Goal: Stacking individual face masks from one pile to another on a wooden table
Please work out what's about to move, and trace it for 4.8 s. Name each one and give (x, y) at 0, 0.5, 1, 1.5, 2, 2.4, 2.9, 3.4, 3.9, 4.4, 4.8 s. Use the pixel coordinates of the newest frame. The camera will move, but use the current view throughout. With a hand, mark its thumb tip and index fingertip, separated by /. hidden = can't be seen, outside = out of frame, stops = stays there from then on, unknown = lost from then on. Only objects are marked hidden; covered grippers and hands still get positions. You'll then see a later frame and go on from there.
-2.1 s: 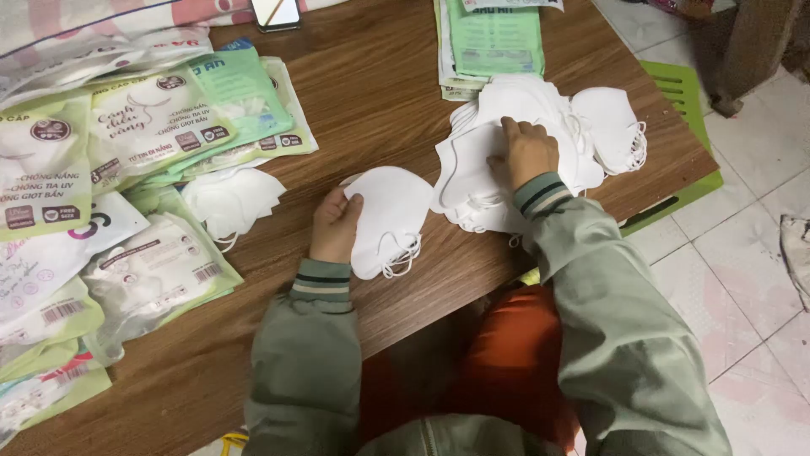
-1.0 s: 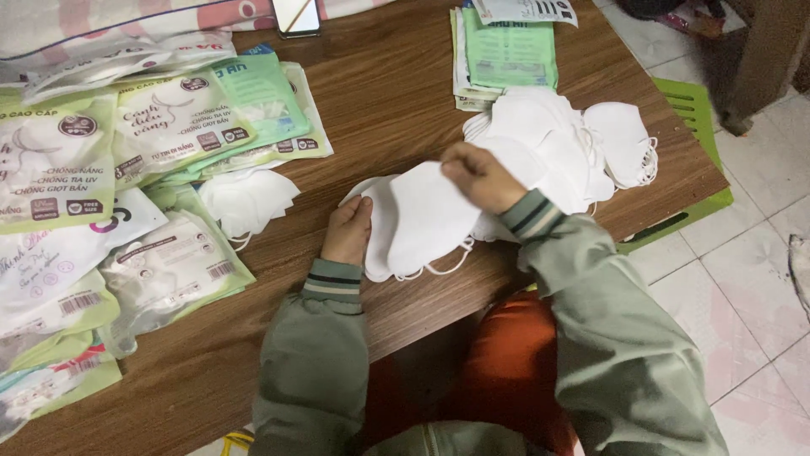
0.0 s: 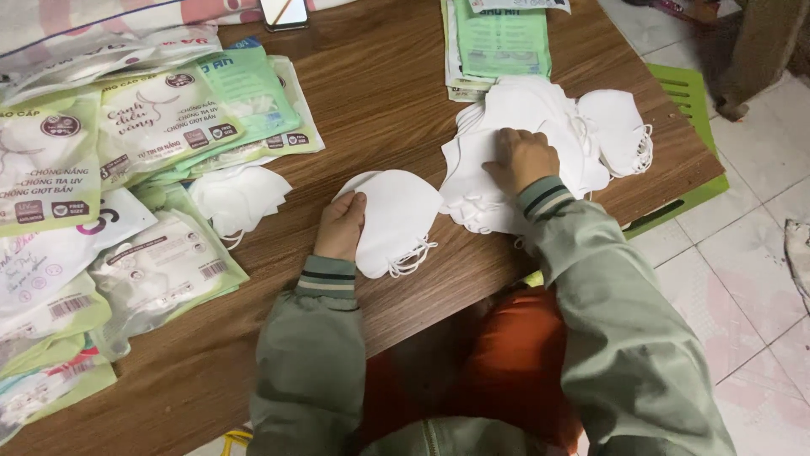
white face mask: (481, 162) (479, 166) (446, 169) (403, 223) (400, 223) (403, 222) (403, 223) (399, 224) hidden hidden hidden
white face mask: hidden hidden hidden hidden hidden (480, 166) (480, 166) (464, 147) (402, 224) (397, 220) (394, 214)
white face mask: hidden hidden hidden hidden hidden hidden hidden hidden hidden (479, 172) (476, 143)
left hand: (357, 197)/(364, 197) (356, 197)/(365, 197) (360, 196)/(366, 196) (371, 198)/(378, 199) (368, 195)/(373, 197) (377, 205)/(363, 171) (382, 217)/(382, 198) (380, 203)/(382, 198) (387, 197)/(380, 216) (371, 199)/(368, 212) (358, 192)/(363, 207)
right hand: (489, 166)/(504, 134) (489, 166)/(500, 142) (462, 167)/(459, 138) (400, 207)/(407, 196) (442, 156)/(447, 143) (497, 170)/(512, 134) (508, 154)/(511, 131) (494, 127)/(494, 116) (452, 159)/(451, 151) (501, 168)/(512, 142) (501, 127)/(505, 113)

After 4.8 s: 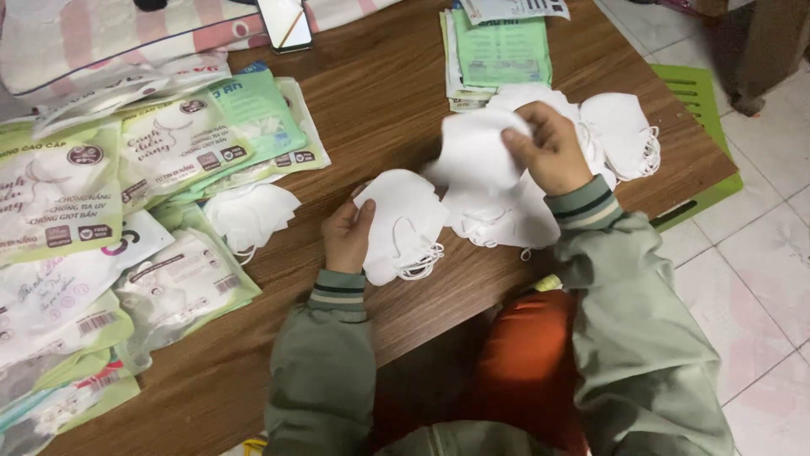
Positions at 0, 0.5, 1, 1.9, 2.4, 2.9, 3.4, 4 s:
white face mask: (478, 152) (401, 222) (296, 223) (391, 210) (386, 207) (387, 209) hidden hidden
white face mask: hidden hidden hidden (479, 157) (479, 157) (479, 151) (407, 212) (401, 219)
left hand: (366, 203)/(371, 218) (364, 202)/(377, 211) (292, 211)/(295, 191) (355, 192)/(364, 188) (352, 190)/(358, 184) (357, 192)/(364, 188) (367, 197)/(376, 191) (372, 206)/(379, 203)
right hand: (503, 135)/(506, 122) (407, 186)/(412, 181) (393, 217)/(414, 173) (491, 169)/(512, 116) (496, 165)/(503, 138) (499, 130)/(499, 120) (421, 177)/(422, 171) (411, 187)/(417, 175)

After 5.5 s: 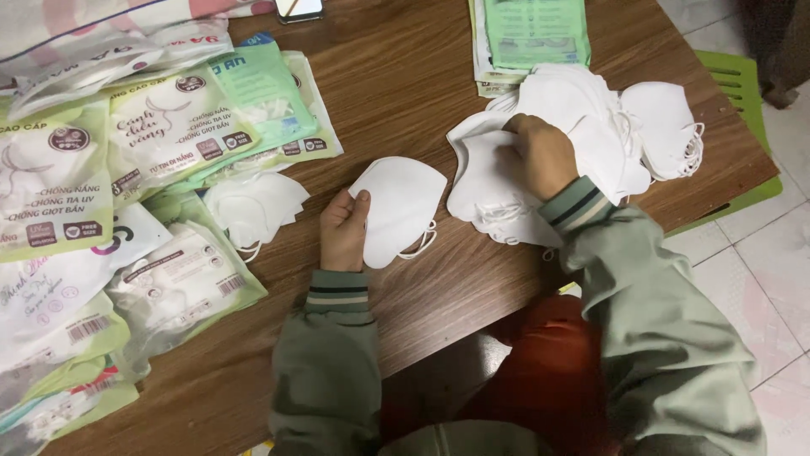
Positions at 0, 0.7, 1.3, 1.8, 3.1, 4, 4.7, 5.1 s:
white face mask: (489, 155) (476, 150) (412, 217) (407, 219) (397, 211) hidden hidden hidden
white face mask: hidden hidden (507, 151) (507, 151) (475, 160) (398, 212) stops
left hand: (362, 193)/(368, 187) (364, 189)/(369, 188) (376, 197)/(384, 194) (383, 195)/(380, 174) (373, 191)/(374, 182) stops
right hand: (507, 152)/(507, 131) (513, 116)/(501, 109) (419, 168)/(422, 176) (409, 189)/(410, 175) (490, 138)/(491, 124) (502, 162)/(521, 119) (509, 161)/(526, 123) (509, 159)/(528, 127)

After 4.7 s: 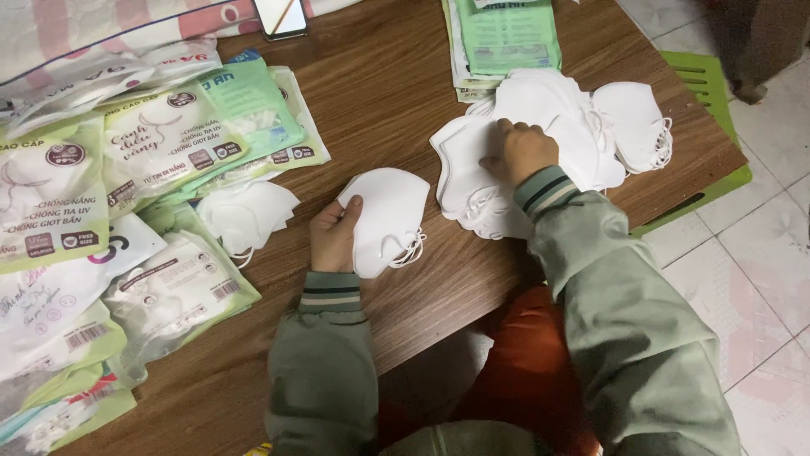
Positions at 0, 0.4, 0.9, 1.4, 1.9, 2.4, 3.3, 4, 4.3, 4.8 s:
white face mask: (471, 157) (471, 157) (473, 155) (450, 163) (405, 207) (394, 220) (389, 221) (390, 221) hidden hidden
white face mask: hidden hidden hidden hidden (478, 149) (478, 149) (478, 149) (463, 132) (407, 207) (397, 225)
left hand: (359, 191)/(361, 192) (358, 193)/(361, 195) (362, 194)/(363, 197) (358, 196)/(361, 199) (360, 192)/(370, 199) (362, 194)/(372, 203) (353, 203)/(358, 208) (353, 201)/(359, 209) (357, 190)/(367, 192) (366, 194)/(375, 194)
right hand: (490, 164)/(504, 128) (490, 162)/(506, 131) (495, 158)/(509, 133) (468, 145)/(469, 133) (419, 175)/(419, 168) (403, 188)/(405, 184) (485, 164)/(500, 124) (486, 119)/(488, 112) (412, 177)/(413, 178) (406, 190)/(409, 185)

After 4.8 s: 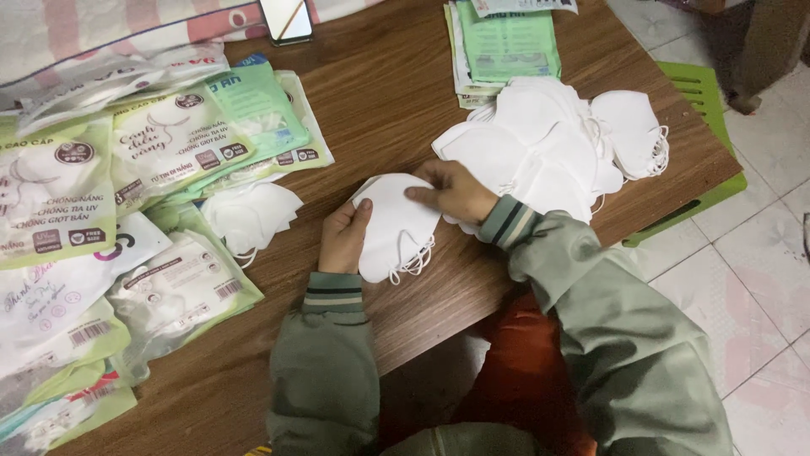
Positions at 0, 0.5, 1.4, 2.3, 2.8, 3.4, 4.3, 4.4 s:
white face mask: (483, 149) (483, 149) (459, 140) (395, 219) (390, 221) hidden hidden hidden
white face mask: hidden hidden hidden (471, 164) (471, 164) (417, 200) hidden hidden
stack of white face masks: (397, 227) (389, 217) (391, 219) (394, 221) (390, 223) (386, 233) (289, 228) (294, 226)
left hand: (367, 195)/(376, 195) (357, 195)/(362, 187) (356, 205)/(364, 187) (362, 190)/(368, 198) (356, 198)/(360, 202) (357, 190)/(368, 196) (296, 223)/(303, 203) (294, 214)/(302, 192)
right hand: (406, 191)/(409, 187) (486, 168)/(502, 133) (495, 117)/(493, 109) (464, 160)/(470, 141) (488, 159)/(499, 121) (436, 174)/(436, 164) (384, 229)/(394, 179) (379, 229)/(388, 191)

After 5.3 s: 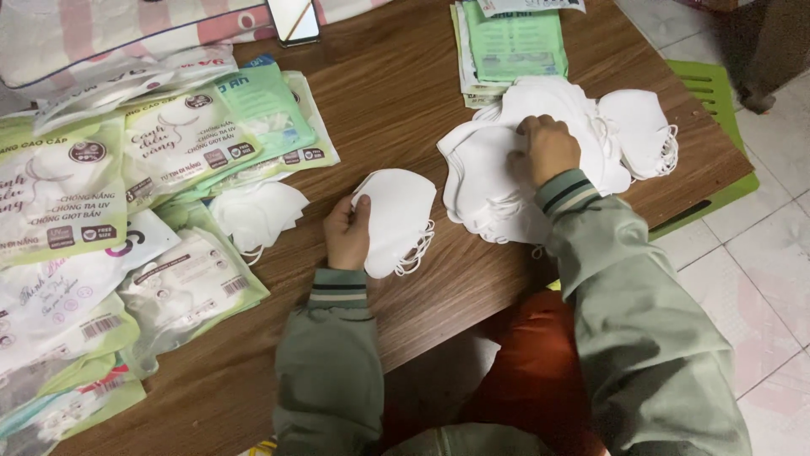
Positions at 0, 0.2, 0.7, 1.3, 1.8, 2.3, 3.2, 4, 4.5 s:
white face mask: (489, 162) (489, 154) (412, 209) (397, 219) (401, 218) (396, 218) hidden hidden hidden
white face mask: hidden hidden (478, 156) (478, 156) (478, 156) (472, 150) (402, 219) (402, 218) hidden
white face mask: hidden hidden hidden hidden hidden hidden (480, 162) (479, 153) (415, 210)
left hand: (364, 192)/(368, 191) (364, 193)/(369, 190) (358, 191)/(369, 191) (362, 193)/(368, 189) (376, 206)/(378, 192) (375, 203)/(374, 191) (376, 198)/(380, 208) (366, 197)/(376, 209) (370, 189)/(383, 201)
right hand: (518, 156)/(522, 133) (512, 131)/(518, 121) (433, 176)/(435, 171) (481, 159)/(492, 134) (492, 168)/(507, 126) (497, 134)/(502, 122) (492, 169)/(512, 126) (512, 121)/(511, 110) (439, 169)/(434, 162)

